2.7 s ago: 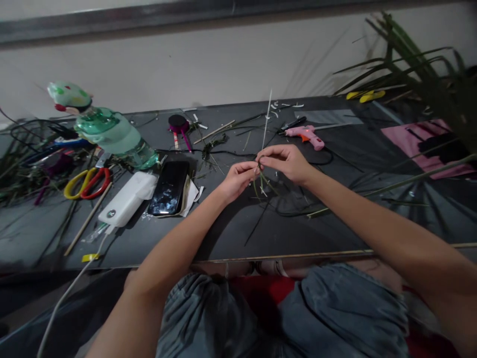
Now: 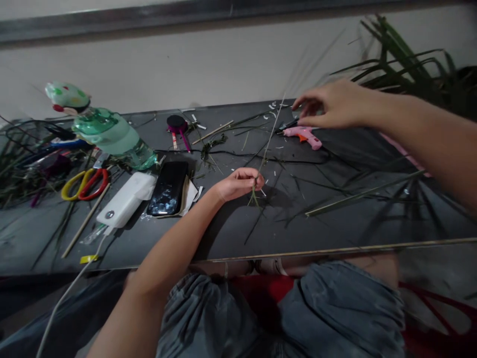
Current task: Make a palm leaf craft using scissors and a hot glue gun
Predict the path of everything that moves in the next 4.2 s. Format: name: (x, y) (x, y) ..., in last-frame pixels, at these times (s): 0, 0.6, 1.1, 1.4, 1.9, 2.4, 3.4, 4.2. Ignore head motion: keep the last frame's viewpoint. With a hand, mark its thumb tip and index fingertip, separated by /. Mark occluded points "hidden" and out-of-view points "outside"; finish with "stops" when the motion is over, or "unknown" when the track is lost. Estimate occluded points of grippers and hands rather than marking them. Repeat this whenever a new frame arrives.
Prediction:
woven palm leaf craft with long strips: (256, 179) (259, 167) (260, 166) (243, 158) (239, 155) (242, 156) (251, 157) (248, 157)
left hand: (257, 183)/(256, 186) (258, 167)/(258, 165) (257, 168)/(260, 170) (243, 158)/(243, 157) (238, 155)/(238, 154) (240, 158)/(242, 157) (248, 161)/(250, 164) (247, 161)/(249, 163)
right hand: (294, 128)/(291, 117) (277, 144)/(281, 144) (283, 103)/(281, 95) (278, 134)/(295, 140) (306, 137)/(300, 146) (318, 123)/(321, 124) (286, 139)/(301, 138) unknown

